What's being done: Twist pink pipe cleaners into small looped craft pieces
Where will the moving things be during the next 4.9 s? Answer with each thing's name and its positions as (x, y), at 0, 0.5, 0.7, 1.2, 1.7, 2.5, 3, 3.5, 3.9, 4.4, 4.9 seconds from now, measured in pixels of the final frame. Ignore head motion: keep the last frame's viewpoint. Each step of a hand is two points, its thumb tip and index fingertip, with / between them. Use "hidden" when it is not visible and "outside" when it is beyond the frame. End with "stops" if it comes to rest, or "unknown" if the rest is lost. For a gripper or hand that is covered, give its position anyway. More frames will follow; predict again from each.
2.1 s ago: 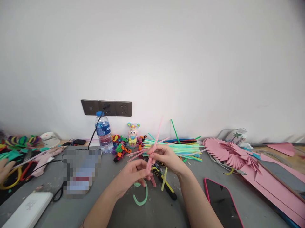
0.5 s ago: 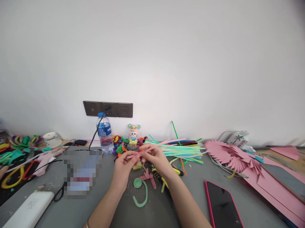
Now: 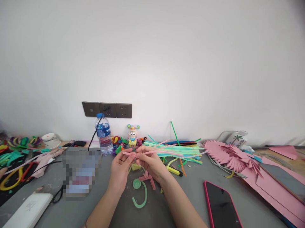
pink pipe cleaner: (136, 154) (134, 154) (135, 155) (146, 160) (148, 162) (152, 151) (154, 149) (149, 149) (147, 151) stops
left hand: (134, 155)/(131, 152) (132, 153)/(131, 155) (131, 152)/(129, 152) (148, 170)/(144, 162) (152, 182)/(150, 169) (93, 170)/(80, 163) (94, 168)/(87, 163) (145, 158)/(146, 152) (139, 152)/(141, 154) (142, 154)/(144, 155) (145, 159)/(148, 161)
right hand: (137, 153)/(138, 153) (139, 153)/(141, 154) (140, 156)/(141, 157) (146, 157)/(147, 159) (145, 164)/(147, 164) (151, 150)/(151, 152) (152, 149)/(152, 151) (147, 146)/(150, 149) (143, 149)/(148, 155) (146, 148)/(149, 150) (145, 148)/(148, 152)

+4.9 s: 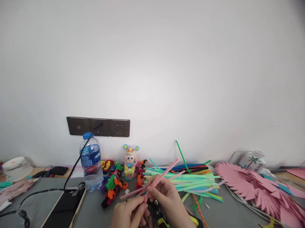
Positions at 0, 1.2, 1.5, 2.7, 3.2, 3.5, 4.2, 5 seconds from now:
pink pipe cleaner: (150, 189) (151, 190) (150, 190) (147, 198) (146, 198) (146, 198) (142, 203) (150, 194)
left hand: (148, 203)/(152, 203) (146, 203)/(148, 204) (148, 199)/(149, 203) (150, 201)/(150, 205) (144, 200)/(144, 200) (142, 196)/(142, 196) (129, 189)/(129, 187) (147, 199)/(146, 206)
right hand: (148, 186)/(151, 189) (145, 193)/(149, 192) (147, 187)/(150, 192) (145, 195)/(148, 194) (147, 192)/(148, 197) (145, 196)/(147, 201) (137, 210)/(134, 202) (149, 187)/(148, 191)

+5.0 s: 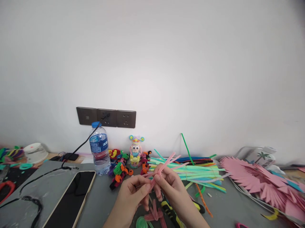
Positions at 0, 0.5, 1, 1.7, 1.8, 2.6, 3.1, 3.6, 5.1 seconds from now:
pink pipe cleaner: (155, 179) (156, 180) (146, 182) (142, 176) (142, 176) (144, 179) (146, 192) (146, 182) (145, 182)
left hand: (152, 183)/(151, 189) (157, 187)/(157, 194) (152, 181)/(151, 186) (142, 173)/(143, 173) (141, 173)/(142, 172) (151, 180)/(146, 179) (162, 199)/(157, 205) (149, 180)/(145, 183) (148, 178)/(144, 184)
right hand: (155, 173)/(153, 177) (155, 169)/(152, 177) (152, 176)/(149, 177) (155, 170)/(159, 176) (155, 169)/(159, 175) (154, 172)/(158, 177) (147, 184)/(154, 187) (152, 174)/(159, 181) (147, 177)/(147, 182)

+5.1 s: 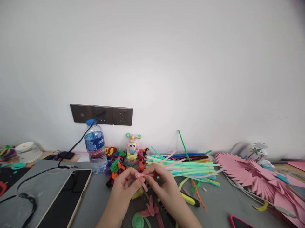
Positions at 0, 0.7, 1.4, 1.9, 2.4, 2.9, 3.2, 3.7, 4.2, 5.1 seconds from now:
pink pipe cleaner: (142, 180) (143, 179) (136, 169) (133, 172) (139, 176) (137, 175) (139, 174) (139, 178) (136, 173) (135, 172)
left hand: (144, 175)/(140, 182) (146, 179)/(142, 185) (134, 167)/(132, 177) (130, 165)/(129, 175) (137, 169)/(137, 182) (135, 168)/(136, 179) (137, 172)/(137, 170) (137, 174)/(136, 176) (134, 171)/(134, 170) (138, 172)/(135, 172)
right hand: (144, 174)/(144, 179) (153, 172)/(152, 177) (152, 173)/(146, 177) (143, 182)/(143, 193) (147, 175)/(142, 181) (144, 178)/(141, 181) (146, 174)/(145, 180) (142, 178)/(141, 185) (143, 176)/(143, 183) (143, 177)/(144, 182)

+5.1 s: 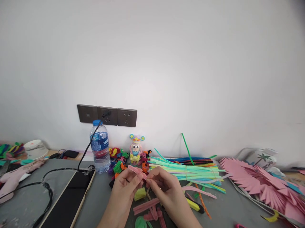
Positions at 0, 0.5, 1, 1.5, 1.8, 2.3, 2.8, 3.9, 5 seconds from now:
pink pipe cleaner: (139, 173) (143, 177) (153, 208) (156, 209) (158, 207) (150, 180) (156, 203) (154, 178) (151, 176)
left hand: (143, 172)/(140, 173) (147, 178)/(144, 181) outside/(157, 225) outside outside (148, 177)/(146, 177) (155, 212)/(158, 189) (158, 187)/(163, 202) (153, 181)/(158, 181)
right hand: (147, 178)/(148, 184) (147, 183)/(150, 185) (154, 210)/(161, 204) (152, 193)/(150, 186) (158, 173)/(152, 155) (151, 178)/(150, 180) (158, 208)/(162, 203) (153, 170)/(146, 174) (153, 171)/(153, 174)

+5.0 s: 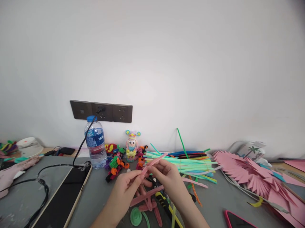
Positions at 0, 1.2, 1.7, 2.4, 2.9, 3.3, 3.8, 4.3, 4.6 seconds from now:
pink pipe cleaner: (146, 170) (141, 173) (139, 172) (149, 179) (149, 178) (147, 177) (144, 175) (141, 168) (140, 169)
left hand: (148, 174)/(152, 175) (139, 170)/(140, 169) (139, 168)/(140, 168) (152, 184)/(151, 194) (151, 185)/(152, 194) (149, 181)/(151, 192) (148, 175)/(150, 188) (143, 170)/(145, 177) (143, 170)/(146, 174)
right hand: (147, 165)/(147, 169) (143, 176)/(143, 181) (143, 173)/(140, 178) (149, 173)/(151, 174) (150, 169)/(152, 171) (147, 171)/(151, 172) (146, 171)/(149, 173) (151, 164)/(148, 167) (148, 168)/(139, 165)

